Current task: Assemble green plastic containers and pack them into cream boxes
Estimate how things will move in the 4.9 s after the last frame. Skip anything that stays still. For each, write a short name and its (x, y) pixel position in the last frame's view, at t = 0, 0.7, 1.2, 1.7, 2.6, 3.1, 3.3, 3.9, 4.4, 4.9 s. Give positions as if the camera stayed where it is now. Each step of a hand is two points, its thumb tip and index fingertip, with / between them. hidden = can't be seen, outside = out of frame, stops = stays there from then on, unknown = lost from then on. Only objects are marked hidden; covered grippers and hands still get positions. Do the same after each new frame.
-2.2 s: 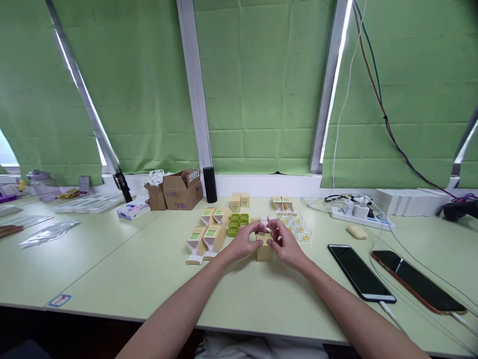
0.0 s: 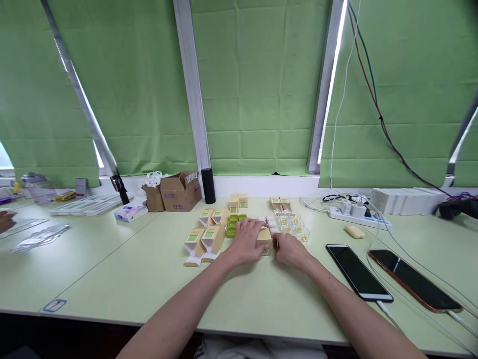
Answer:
small cream box: (264, 240) (262, 221) (250, 203) hidden hidden hidden hidden (242, 207) stops
green plastic container shell: hidden (243, 233) (243, 233) (243, 233) (243, 233) (243, 233) (243, 233) (243, 233) (243, 234) (255, 237)
left hand: (267, 247)/(268, 230) (260, 228)/(266, 214) (248, 203)/(252, 198) (246, 210)/(249, 204) (255, 217)/(250, 205) (253, 215)/(250, 202) (252, 208)/(250, 199) (238, 225)/(239, 226) (238, 235)/(239, 240) (246, 241)/(250, 246)
right hand: (282, 253)/(276, 250) (281, 253)/(275, 250) (280, 253)/(275, 250) (280, 253)/(275, 250) (280, 254)/(275, 250) (280, 254)/(274, 249) (280, 254)/(274, 249) (271, 248)/(271, 247) (267, 251)/(266, 250) (267, 246)/(264, 235)

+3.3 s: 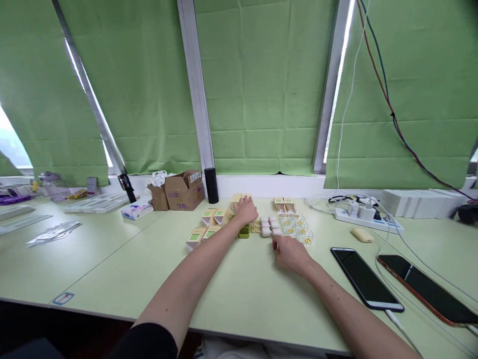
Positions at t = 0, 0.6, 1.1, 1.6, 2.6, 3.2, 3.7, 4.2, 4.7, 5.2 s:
green plastic container shell: (243, 232) (243, 232) (245, 234) (256, 237) (263, 233) (264, 230) (263, 228) (263, 230) (264, 232) (255, 229)
left hand: (254, 208)/(253, 199) (240, 225)/(241, 226) (239, 235)/(241, 240) (248, 242)/(251, 247) (253, 237)/(261, 224) (258, 234)/(260, 224) (258, 229)/(258, 231) (259, 229)/(260, 243) (257, 238)/(259, 224) (254, 237)/(256, 223)
right hand: (283, 256)/(276, 251) (273, 249)/(273, 249) (269, 253)/(268, 251) (269, 248)/(266, 236) (269, 241)/(269, 224) (268, 236)/(270, 221) (267, 237)/(266, 221) (266, 236)/(266, 225) (266, 235)/(268, 227) (267, 235)/(266, 233)

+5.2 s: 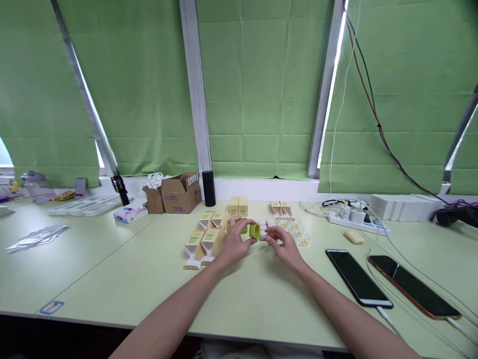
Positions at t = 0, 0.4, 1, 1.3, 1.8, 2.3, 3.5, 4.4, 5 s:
green plastic container shell: (255, 231) (248, 225) (249, 225) (250, 225) (252, 227) (255, 231) (258, 234) (260, 239) (260, 240)
small metal prong piece: hidden hidden hidden hidden (256, 246) (268, 234) (267, 234) hidden hidden
left hand: (253, 239)/(255, 225) (250, 235)/(246, 220) (251, 235)/(247, 220) (251, 234)/(246, 219) (253, 236)/(249, 222) (255, 241)/(253, 225) (258, 244)/(258, 228) (259, 247)/(263, 231) (260, 248)/(265, 232)
right hand: (266, 237)/(265, 235) (264, 251)/(258, 250) (258, 243)/(255, 243) (261, 246)/(257, 246) (261, 246)/(258, 247) (271, 228)/(269, 232) (267, 236)/(266, 234) (268, 238)/(264, 240) (269, 239)/(265, 244)

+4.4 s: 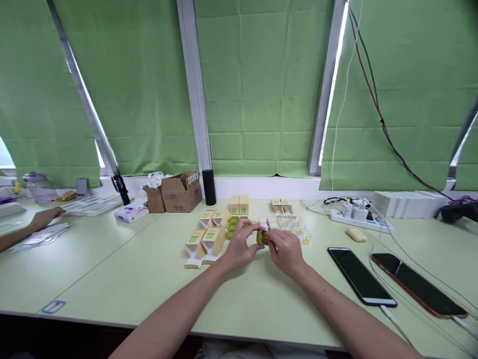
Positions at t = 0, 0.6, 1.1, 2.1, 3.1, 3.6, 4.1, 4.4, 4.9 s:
left hand: (260, 246)/(264, 230) (261, 247)/(265, 231) (260, 244)/(263, 228) (258, 232)/(258, 231) (261, 232)/(257, 238) stops
right hand: (269, 237)/(265, 238) (270, 238)/(266, 242) (270, 239)/(263, 235) (270, 237)/(265, 225) stops

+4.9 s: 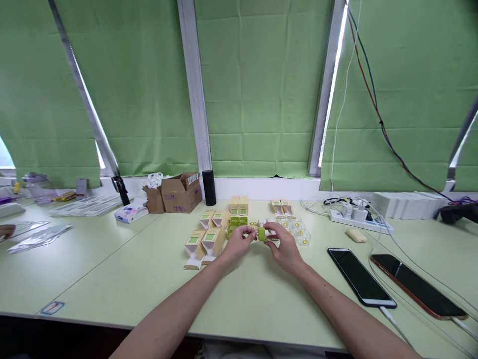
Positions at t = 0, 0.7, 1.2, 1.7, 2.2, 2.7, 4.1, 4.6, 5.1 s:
left hand: (259, 233)/(256, 239) (257, 231)/(254, 238) (249, 231)/(250, 225) (260, 240)/(262, 227) (259, 240)/(261, 226) (259, 240)/(261, 226) (257, 238)/(258, 221) (259, 243)/(265, 224) (259, 241)/(265, 229)
right hand: (268, 240)/(262, 228) (270, 240)/(264, 227) (270, 239)/(264, 225) (268, 240)/(259, 234) (268, 239)/(258, 234) (268, 238)/(259, 235) (269, 231)/(268, 231) (271, 226)/(271, 234) (272, 226)/(270, 236)

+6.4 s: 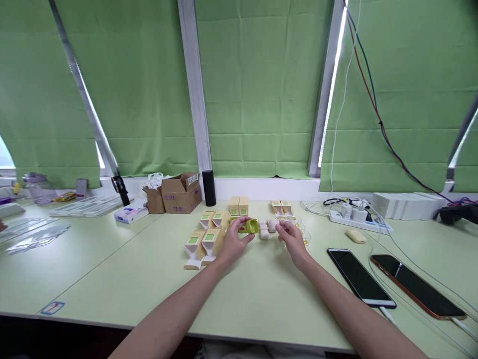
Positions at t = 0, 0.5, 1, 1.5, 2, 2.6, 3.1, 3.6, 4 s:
green plastic container shell: (252, 226) (253, 227) (254, 229) (256, 231) (258, 234) (261, 237) (261, 235) (258, 232) (261, 237)
white plastic insert: (273, 227) (270, 229) (270, 233) (266, 231) (266, 234) (266, 235) (266, 233) (261, 230) (263, 236)
left hand: (253, 235)/(251, 220) (254, 235)/(252, 220) (254, 237)/(253, 222) (255, 239)/(255, 224) (260, 244)/(260, 228) (263, 247)/(260, 230) (264, 246)/(260, 231) (257, 230)/(263, 225) (260, 233)/(265, 239)
right hand: (276, 224)/(275, 225) (271, 231)/(271, 227) (266, 235)/(269, 230) (268, 234)/(266, 228) (266, 235)/(263, 233) (266, 233)/(265, 237) (265, 233)/(263, 237) (264, 236)/(264, 230) (263, 242)/(259, 230)

